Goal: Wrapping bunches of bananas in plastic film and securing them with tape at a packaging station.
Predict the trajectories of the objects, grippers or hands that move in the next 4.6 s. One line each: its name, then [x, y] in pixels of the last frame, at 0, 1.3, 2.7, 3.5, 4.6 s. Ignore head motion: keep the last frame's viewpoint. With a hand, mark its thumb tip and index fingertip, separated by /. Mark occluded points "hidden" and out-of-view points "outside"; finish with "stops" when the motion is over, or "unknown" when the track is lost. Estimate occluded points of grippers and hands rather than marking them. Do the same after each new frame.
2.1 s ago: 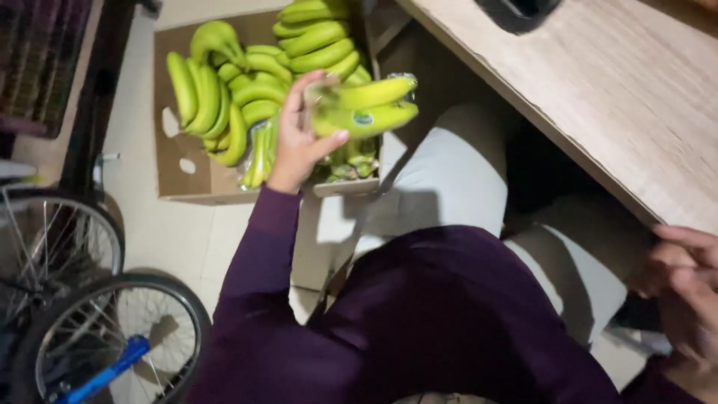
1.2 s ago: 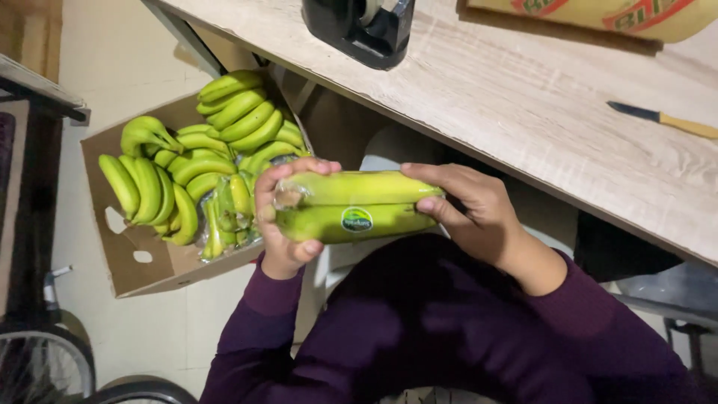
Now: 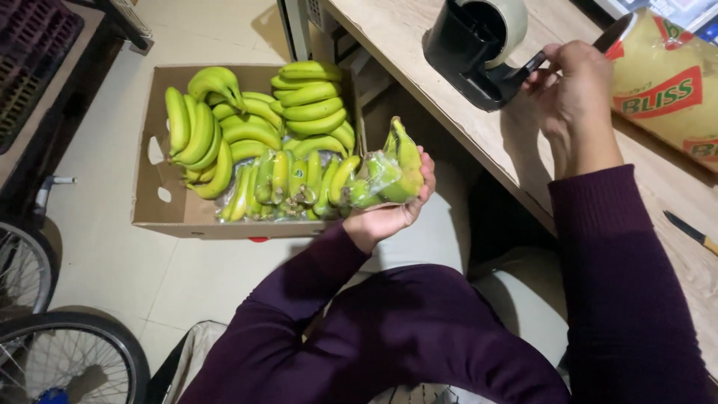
film-wrapped pair of green bananas: [387, 177] [419, 198] [430, 206] [416, 194] [190, 152]
left hand: [398, 157]/[420, 147] [425, 157]/[475, 159] [417, 143]/[464, 143] [393, 142]/[446, 135] [194, 141]/[159, 131]
right hand: [556, 61]/[552, 51] [530, 82]/[530, 90] [483, 266]/[468, 206] [452, 241]/[481, 191] unknown

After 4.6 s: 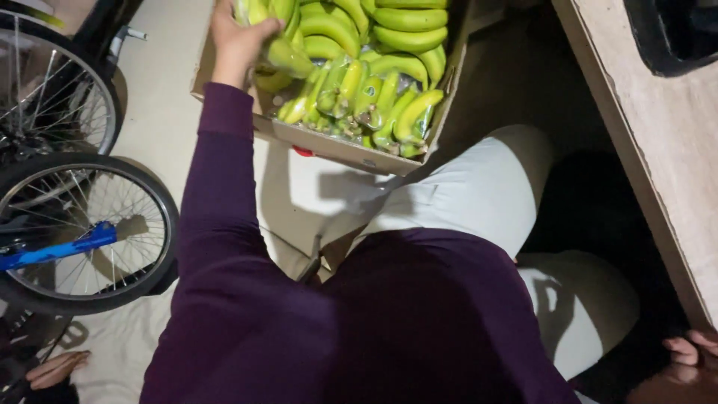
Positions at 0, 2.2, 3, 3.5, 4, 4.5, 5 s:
film-wrapped pair of green bananas: [273, 34] [385, 118] [385, 118] [385, 118] [385, 118] [385, 118] hidden
left hand: [280, 22]/outside outside outside outside outside outside outside

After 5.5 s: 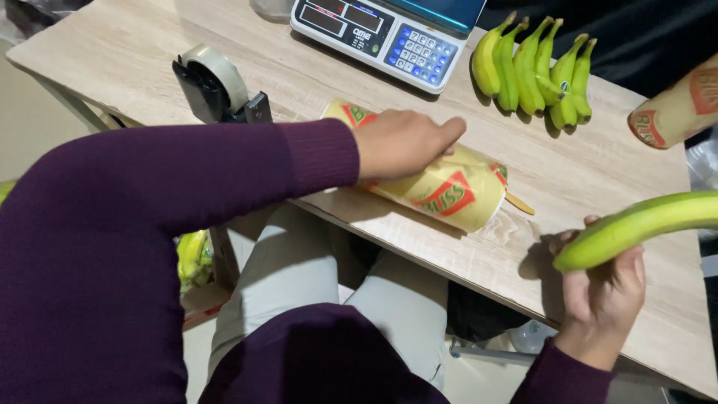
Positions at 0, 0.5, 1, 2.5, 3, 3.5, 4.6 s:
pair of long green bananas: [639, 224] [625, 91] [451, 80] [460, 283] [593, 238] [597, 180] hidden
Bliss plastic film roll: [415, 171] [430, 141] [445, 159] [451, 198] stops
left hand: [441, 157]/[441, 146] [487, 96]/[488, 97] [460, 101]/[445, 94] unknown
right hand: [641, 246]/[606, 221] [638, 103]/[605, 69] [438, 94]/[431, 48] [481, 310]/[449, 262] [609, 267]/[594, 216] [579, 220]/[572, 160] [513, 97]/[542, 33]

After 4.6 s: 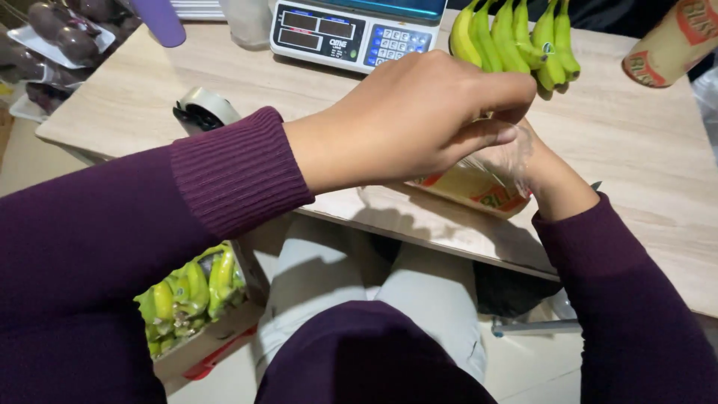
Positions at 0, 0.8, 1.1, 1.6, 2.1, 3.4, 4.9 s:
pair of long green bananas: hidden [457, 147] [441, 155] [448, 154] [444, 148] stops
left hand: [511, 131]/[498, 118] [507, 105]/[504, 91] [472, 59]/[467, 47] [468, 70]/[456, 79] [469, 67]/[459, 77] [472, 65]/[465, 76] [478, 67]/[465, 77]
right hand: [490, 81]/[506, 16] [441, 164]/[437, 101] [524, 99]/[459, 122] [499, 106]/[472, 120] [510, 102]/[497, 99] [542, 68]/[544, 63] [540, 54]/[539, 78]

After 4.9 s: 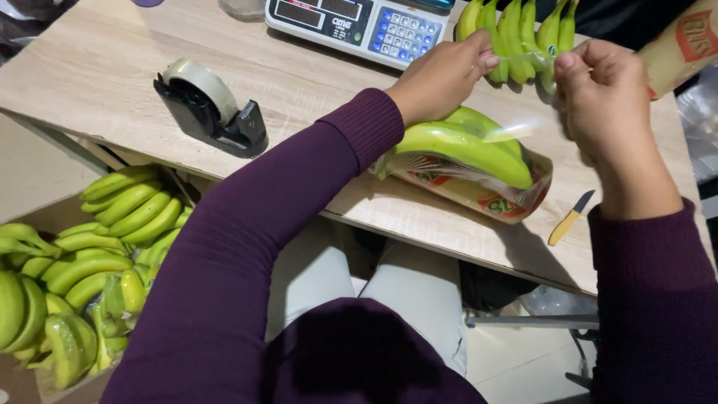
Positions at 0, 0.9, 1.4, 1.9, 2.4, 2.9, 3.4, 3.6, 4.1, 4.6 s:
pair of long green bananas: [466, 146] [466, 146] [437, 142] [432, 143] [428, 146] [440, 144] [442, 147] [451, 147] [448, 167] [450, 161]
left hand: [497, 59]/[481, 69] [470, 98]/[451, 95] [403, 68]/[374, 84] [389, 124]/[376, 134] [319, 88]/[322, 106] [360, 108]/[346, 115] [417, 82]/[411, 88] [430, 110]/[433, 115] [415, 153]/[429, 138] [475, 103]/[468, 105]
right hand: [562, 52]/[560, 78] [513, 123]/[514, 92] [461, 175]/[463, 108] [468, 179]/[464, 106] [462, 184]/[461, 111] [472, 177]/[485, 111] [460, 188]/[482, 125] [465, 188]/[495, 119] [459, 195]/[484, 144] [457, 188]/[491, 137]

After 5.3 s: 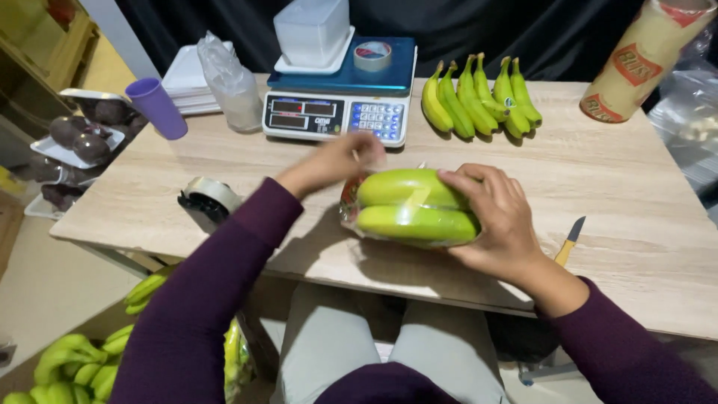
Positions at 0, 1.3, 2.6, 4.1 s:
pair of long green bananas: [418, 206] [444, 175] [447, 139] [450, 136]
left hand: [376, 158]/[382, 153] [378, 125]/[407, 175] [343, 134]/[353, 112] [398, 161]/[404, 159]
right hand: [447, 235]/[440, 174] [456, 193]/[425, 165] [457, 136]/[433, 133] [452, 122]/[431, 141]

